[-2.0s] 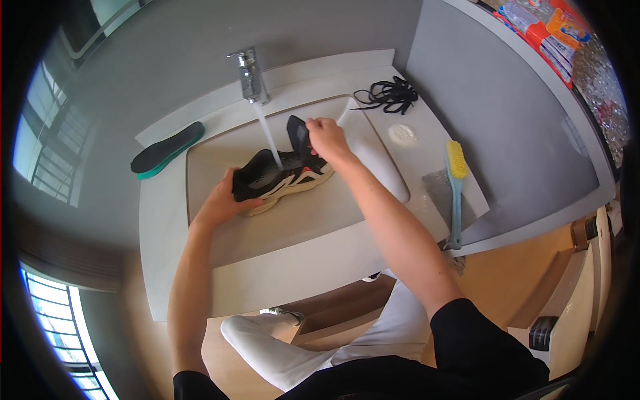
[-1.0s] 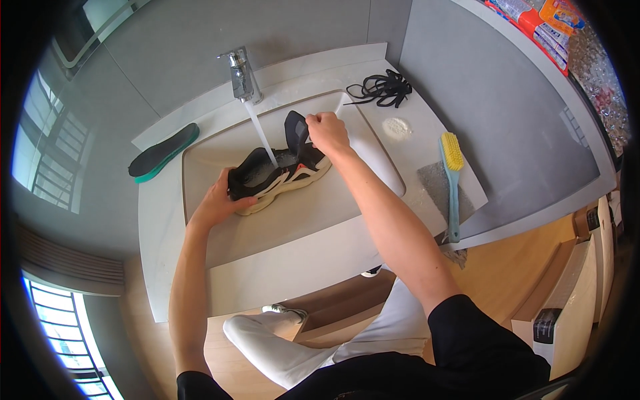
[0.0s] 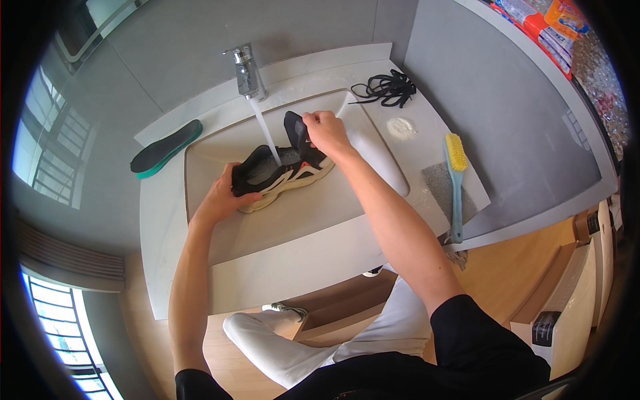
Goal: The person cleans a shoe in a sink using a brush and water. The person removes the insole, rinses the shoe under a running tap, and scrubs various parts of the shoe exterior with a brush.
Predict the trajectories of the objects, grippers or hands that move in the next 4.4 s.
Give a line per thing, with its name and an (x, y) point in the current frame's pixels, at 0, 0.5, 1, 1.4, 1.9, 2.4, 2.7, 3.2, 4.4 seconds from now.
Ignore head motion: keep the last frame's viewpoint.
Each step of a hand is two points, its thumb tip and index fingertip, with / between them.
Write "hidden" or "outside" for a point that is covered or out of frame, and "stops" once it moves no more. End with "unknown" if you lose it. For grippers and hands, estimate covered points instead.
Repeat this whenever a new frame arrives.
black and cream sneaker: (283, 174) (283, 175) (278, 170) (276, 170) (273, 175) (275, 171) (281, 177) (269, 178) (272, 173)
left hand: (261, 197)/(244, 166) (257, 193)/(242, 165) (258, 190)/(246, 164) (254, 187)/(240, 165) (250, 191)/(234, 162) (379, 313)/(374, 314) (382, 279)/(381, 274) (381, 273)/(383, 261) (367, 366)/(338, 368)
right hand: (307, 114)/(308, 129) (303, 113)/(304, 124) (302, 105)/(306, 113) (300, 104)/(302, 114) (296, 105)/(300, 116) (288, 104)/(295, 113) (293, 104)/(298, 112) (277, 113)/(282, 123) (290, 111)/(296, 119)

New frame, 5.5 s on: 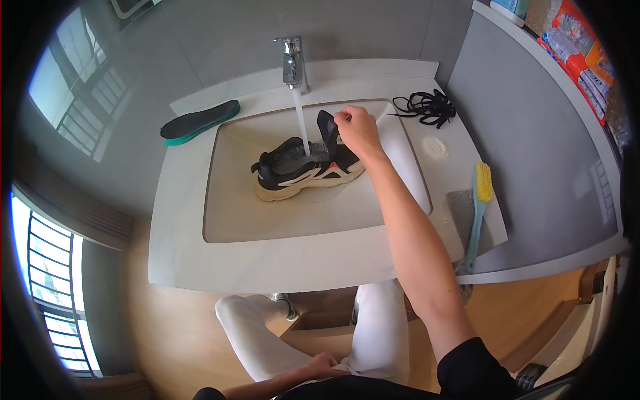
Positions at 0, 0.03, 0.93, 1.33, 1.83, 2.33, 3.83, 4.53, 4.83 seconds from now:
blue brush with yellow bristles: (479, 212) (479, 212) (479, 212) (479, 212) (479, 212) (479, 212) (479, 212) (482, 168) (374, 86)
left hand: (343, 377)/(329, 377) (344, 377)/(329, 377) (284, 358)/(283, 350) (253, 341)/(254, 337) (253, 197)/(247, 184) (289, 177)/(285, 166) (293, 190)/(285, 144) (290, 174)/(271, 137) (291, 173)/(265, 133)
right hand: (338, 115)/(338, 119) (338, 115)/(337, 121) (342, 114)/(344, 116) (341, 112)/(341, 117) (332, 115)/(333, 117) (329, 111)/(330, 114) (492, 225)/(506, 217) (476, 201)/(482, 179) (357, 118)/(370, 117)

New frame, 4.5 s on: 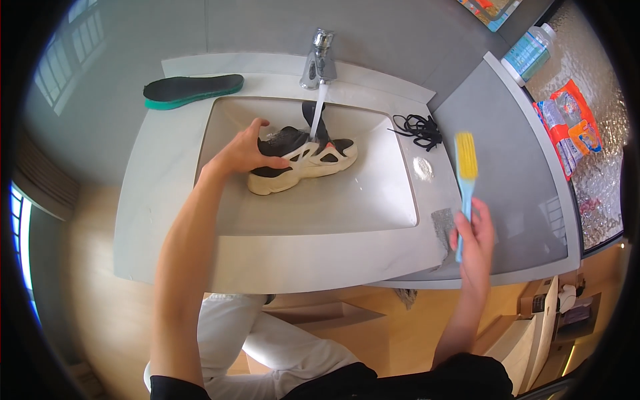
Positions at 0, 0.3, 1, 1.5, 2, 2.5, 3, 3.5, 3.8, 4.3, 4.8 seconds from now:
black and cream sneaker: (302, 160) (303, 158) (318, 167) (319, 147) (318, 126) (311, 136) (244, 126) (239, 118) (237, 114) (232, 107) (230, 112)
blue brush with yellow bristles: (466, 192) (390, 102) (392, 127) (408, 108) (438, 113) (428, 107) (403, 134) (346, 141) (336, 125) (304, 176) (299, 174)
left hand: (285, 166)/(267, 123) (288, 165)/(262, 118) (292, 138)/(271, 128) (269, 114)/(285, 124) (264, 114)/(284, 128) (251, 92)/(277, 113) (191, 100)/(203, 111) (190, 105)/(191, 101) (191, 104)/(194, 100) (193, 107)/(190, 93) (197, 112)/(187, 91)
right hand: (459, 217)/(464, 200) (371, 128)/(379, 128) (369, 140)/(376, 142) (368, 172)/(391, 112) (377, 147)/(410, 97) (362, 154)/(403, 103) (391, 125)/(373, 141) (324, 148)/(325, 153) (321, 141)/(320, 139) (325, 172)/(319, 171) (320, 172)/(312, 170)

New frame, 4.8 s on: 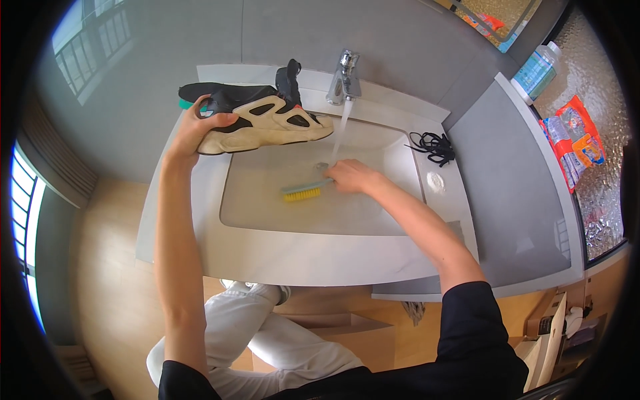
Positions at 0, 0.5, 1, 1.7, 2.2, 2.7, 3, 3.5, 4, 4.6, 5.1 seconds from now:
black and cream sneaker: (262, 119) (265, 122) (293, 146) (325, 146) (330, 147) (336, 152) (338, 153) (340, 153) (336, 156) (333, 153) (340, 153)
blue brush with yellow bristles: (320, 184) (323, 175) (369, 145) (377, 153) (387, 153) (395, 160) (399, 158) (401, 157) (401, 156) (395, 155) (406, 149)
left hand: (233, 116)/(222, 96) (236, 119)/(225, 95) (276, 149)/(269, 107) (315, 163)/(308, 110) (308, 172)/(303, 114) (300, 176)/(310, 125) (297, 175)/(309, 125) (301, 176)/(314, 127) (305, 180)/(308, 119) (313, 149)/(302, 117) (316, 173)/(297, 127)
right hand: (340, 183)/(333, 181) (343, 175)/(334, 170) (366, 161)/(362, 161) (370, 143)/(365, 141) (375, 146)/(377, 146) (383, 155)/(393, 155) (388, 150)/(393, 151) (390, 151)/(396, 151) (392, 151)/(397, 152) (388, 153)/(395, 153) (398, 146)/(414, 144)

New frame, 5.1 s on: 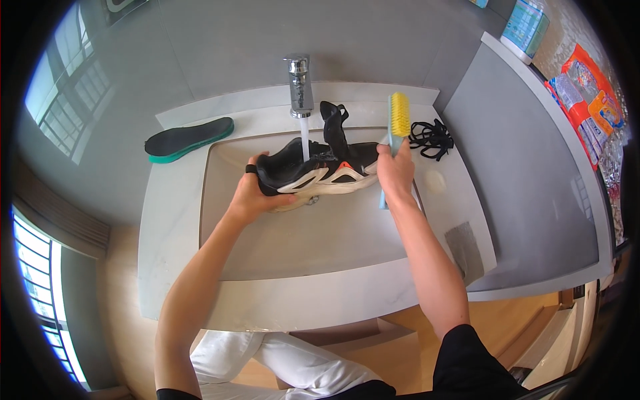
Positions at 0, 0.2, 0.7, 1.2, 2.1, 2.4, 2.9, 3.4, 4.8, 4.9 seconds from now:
black and cream sneaker: (318, 170) (325, 171) (303, 162) (288, 166) (325, 199) (321, 199) (311, 194) (292, 198) (319, 178) (318, 176)
blue brush with yellow bristles: (394, 147) (402, 143) (382, 149) (362, 163) (419, 143) (405, 149) (389, 159) (378, 164) (389, 136) (392, 138)
left hand: (294, 199)/(267, 152) (301, 203)/(277, 169) (278, 188)/(255, 154) (270, 185)/(239, 149) (274, 181)/(289, 196) (271, 186)/(285, 197) (278, 204)/(272, 194) (273, 211)/(258, 191) (279, 204)/(274, 166) (280, 197)/(273, 158)
right hand: (383, 147)/(403, 139) (387, 144)/(405, 137) (372, 150)/(389, 139) (353, 162)/(365, 153) (401, 134)/(405, 164) (393, 138)/(395, 167) (375, 148)/(379, 173) (364, 155)/(366, 168) (371, 149)/(372, 135) (375, 145)/(377, 131)

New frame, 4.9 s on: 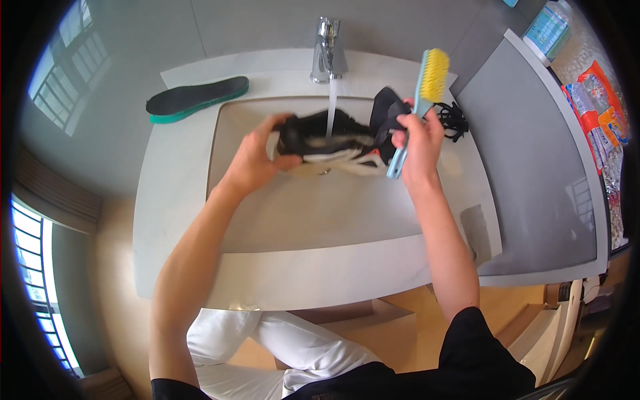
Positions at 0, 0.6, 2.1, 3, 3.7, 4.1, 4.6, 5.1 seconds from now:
black and cream sneaker: (338, 143) (327, 129) (320, 133) (318, 146) (263, 107) (234, 90) (232, 98) (246, 103)
blue brush with yellow bristles: (417, 112) (417, 109) (408, 111) (427, 101) (430, 114) (401, 123) stops
left hand: (294, 164)/(289, 121) (292, 131)/(282, 88) (308, 141)/(278, 103) (259, 151)/(279, 156) (226, 137)/(266, 147) (209, 132)/(249, 138) (213, 138)/(251, 139) (218, 136)/(255, 135)
right hand: (400, 117)/(402, 104) (401, 109)/(406, 92) (388, 114)/(395, 95) (416, 106)/(405, 110) (411, 105)/(402, 115) (384, 122)/(375, 134) (383, 118)/(372, 122) (382, 120)/(371, 122)

